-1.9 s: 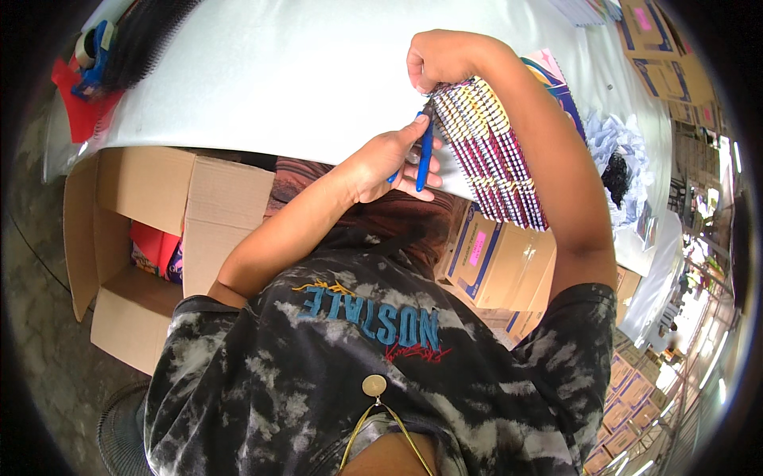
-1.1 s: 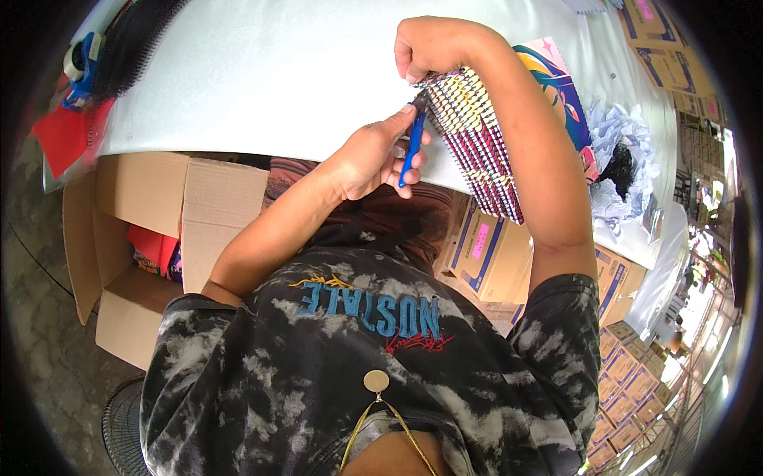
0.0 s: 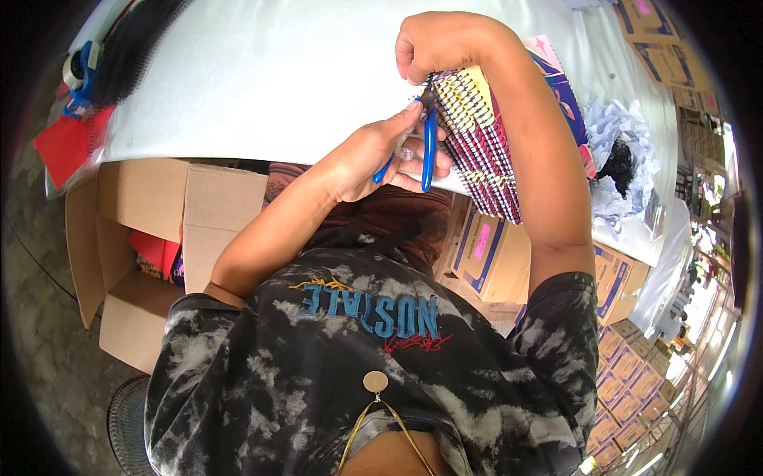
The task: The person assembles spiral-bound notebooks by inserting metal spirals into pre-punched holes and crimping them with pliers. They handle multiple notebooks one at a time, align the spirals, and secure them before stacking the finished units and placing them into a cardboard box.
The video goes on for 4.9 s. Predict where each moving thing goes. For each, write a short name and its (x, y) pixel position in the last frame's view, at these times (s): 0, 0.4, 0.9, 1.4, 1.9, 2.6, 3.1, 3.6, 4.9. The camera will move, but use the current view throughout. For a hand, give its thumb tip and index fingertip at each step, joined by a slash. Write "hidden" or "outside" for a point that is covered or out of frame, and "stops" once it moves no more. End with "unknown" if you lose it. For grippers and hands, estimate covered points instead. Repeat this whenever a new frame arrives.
blue-handled cutting pliers: (420, 131) (422, 137) (432, 128) (433, 131) (428, 132) (430, 125) (359, 130) (362, 139) (422, 103)
bunch of black spiral offcuts: hidden hidden (417, 51) (412, 51) (409, 50) (417, 67) hidden hidden hidden
left hand: (413, 99)/(442, 139) (412, 102)/(443, 141) (422, 92)/(457, 133) (424, 87)/(460, 137) (425, 92)/(456, 136) (418, 81)/(461, 130) (346, 99)/(390, 129) (349, 113)/(389, 142) (428, 103)/(429, 134)
right hand: (417, 81)/(414, 73) (421, 74)/(419, 71) (419, 75)/(415, 64) (416, 70)/(409, 59) (410, 72)/(404, 62) (406, 72)/(404, 64) outside (630, 119)/(644, 100) (467, 98)/(454, 59)

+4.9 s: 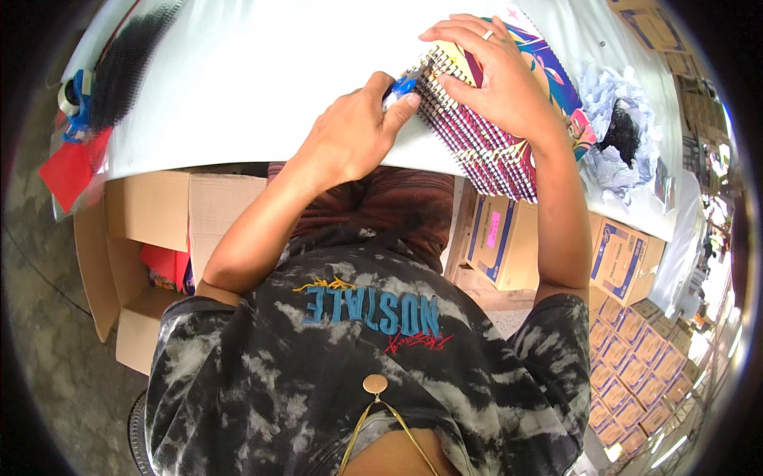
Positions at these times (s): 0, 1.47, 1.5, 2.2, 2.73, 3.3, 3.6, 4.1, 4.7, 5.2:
blue-handled cutting pliers: (403, 87) (385, 104) (386, 101) (390, 99) (389, 99) (377, 125) (385, 96) (366, 119) (263, 70) (263, 70)
stack of Glam Girl spiral notebooks: (501, 109) (491, 107) (491, 108) (490, 109) (488, 108) (490, 108) (491, 109) (494, 108) (511, 109) (504, 85)
left hand: (407, 85)/(416, 118) (388, 94)/(397, 120) (394, 101)/(387, 116) (397, 102)/(382, 120) (397, 107)/(381, 127) (377, 92)/(398, 128) (384, 95)/(382, 129) (372, 101)/(370, 112) (378, 105)/(353, 74) (460, 8)/(449, 20)
right hand: (448, 76)/(427, 39) (445, 95)/(436, 25) stops

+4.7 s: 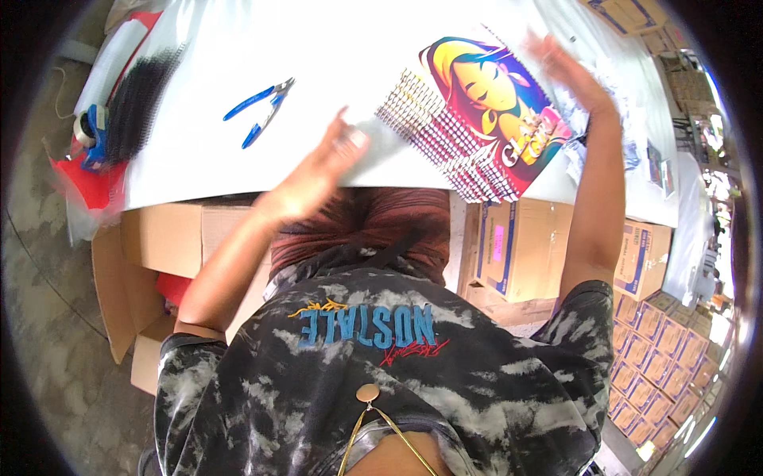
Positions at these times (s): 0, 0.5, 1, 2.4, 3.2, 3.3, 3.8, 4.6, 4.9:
blue-handled cutting pliers: (262, 108) (262, 108) (262, 108) (262, 108) (262, 108) (262, 108) (262, 108) (332, 156) (342, 156)
stack of Glam Girl spiral notebooks: (477, 115) (469, 94) (461, 112) (406, 84) (419, 87) (420, 87) (409, 88) stops
left hand: (356, 131)/(335, 107) (417, 32)/(415, 44) (371, 70)/(396, 67) (349, 146)/(341, 118) (281, 106)/(324, 118) (280, 103)/(322, 119) (269, 72)/(282, 85) (316, 140)/(355, 139) (326, 134)/(367, 142)
right hand: (539, 41)/(520, 34) (544, 93)/(500, 94) (523, 151)/(501, 118) (525, 83)/(495, 73) (529, 178)/(511, 131) (529, 179)/(509, 131) (513, 183)/(515, 141) (326, 108)/(324, 92) (321, 111)/(319, 96)

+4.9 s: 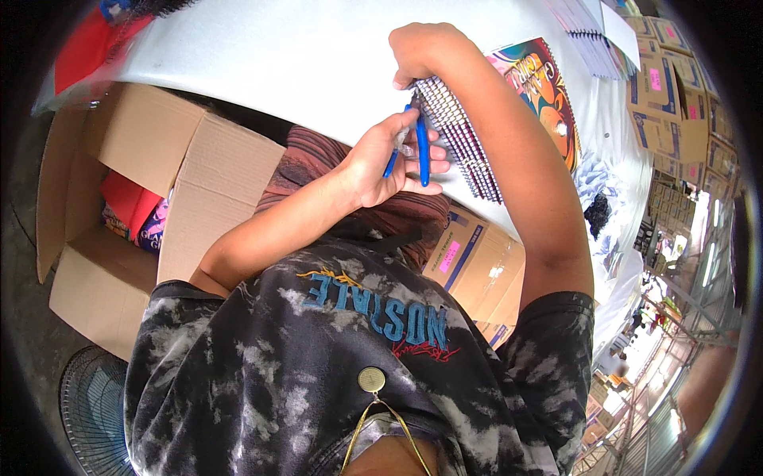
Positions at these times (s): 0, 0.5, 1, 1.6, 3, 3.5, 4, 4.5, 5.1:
blue-handled cutting pliers: (411, 138) (408, 133) (411, 134) (414, 125) (422, 126) (423, 131) (421, 128) (439, 131) (457, 131)
left hand: (409, 109)/(438, 138) (408, 103)/(432, 136) (410, 100)/(431, 134) (410, 94)/(428, 131) (423, 100)/(436, 134) (419, 103)/(431, 142) (417, 94)/(435, 136) (423, 87)/(446, 131) (435, 85)/(458, 133)
right hand: (406, 81)/(409, 65) (410, 72)/(410, 64) (413, 72)/(407, 64) (410, 72)/(402, 58) (417, 64)/(408, 53) (416, 62)/(407, 50) (415, 63)/(405, 51) (411, 58)/(401, 46) (408, 46)/(401, 37)

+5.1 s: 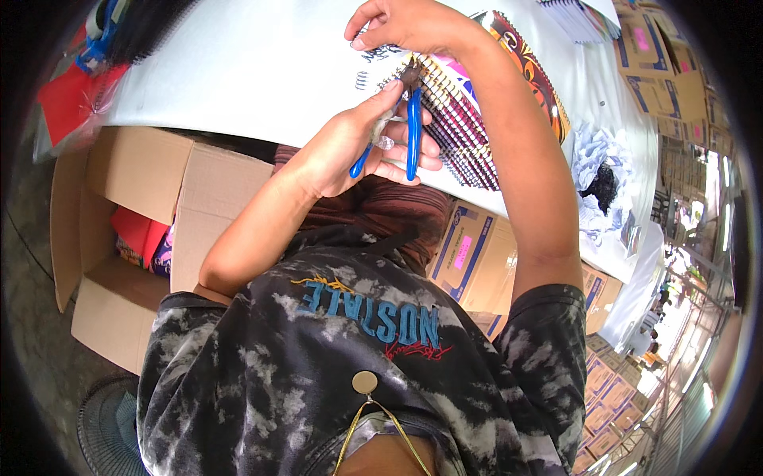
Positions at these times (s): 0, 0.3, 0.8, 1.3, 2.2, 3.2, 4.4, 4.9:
blue-handled cutting pliers: (399, 119) (395, 107) (253, 54) (267, 54) (246, 46) (390, 91) (374, 123) (371, 123)
bunch of black spiral offcuts: (370, 50) (373, 49) (491, 14) (417, 204) hidden hidden hidden hidden
left hand: (388, 79)/(427, 122) (385, 68)/(422, 110) (307, 61)/(285, 30) (377, 140)/(386, 124) (268, 83)/(238, 47) (381, 93)/(379, 117) (360, 94)/(402, 127) (357, 87)/(401, 124)
right hand: (364, 47)/(357, 40) (359, 45)/(357, 39) outside (425, 170)/(410, 171) (571, 131)/(580, 108) (441, 89)/(455, 74) (434, 99)/(460, 61) (431, 103)/(459, 57)

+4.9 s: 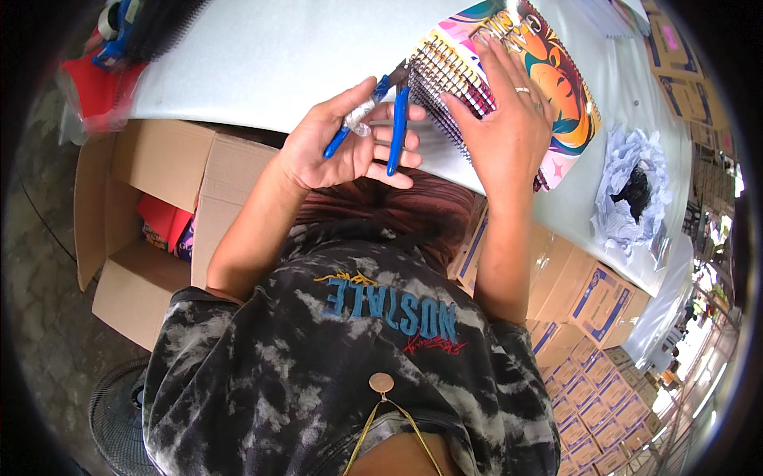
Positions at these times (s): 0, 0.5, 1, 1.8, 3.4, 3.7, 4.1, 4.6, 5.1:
blue-handled cutting pliers: (384, 113) (377, 113) (378, 112) (373, 114) (275, 54) (207, 15) stops
stack of Glam Girl spiral notebooks: (504, 92) (502, 92) (501, 91) (501, 95) (486, 83) (509, 92) (460, 53) (440, 49) (439, 55)
left hand: (374, 77)/(422, 115) (368, 78)/(417, 118) (380, 90)/(392, 117) (369, 80)/(404, 118) (281, 65)/(271, 44) (389, 105)/(364, 81) outside/(441, 1) outside/(420, 13) outside/(394, 13)
right hand: (454, 95)/(480, 46) (452, 98)/(479, 40) (449, 101)/(479, 35) (440, 101)/(467, 26) (496, 60)/(557, 15) (572, 65)/(531, 67) (543, 86)/(491, 64) (502, 76)/(502, 62) (520, 148)/(512, 96)

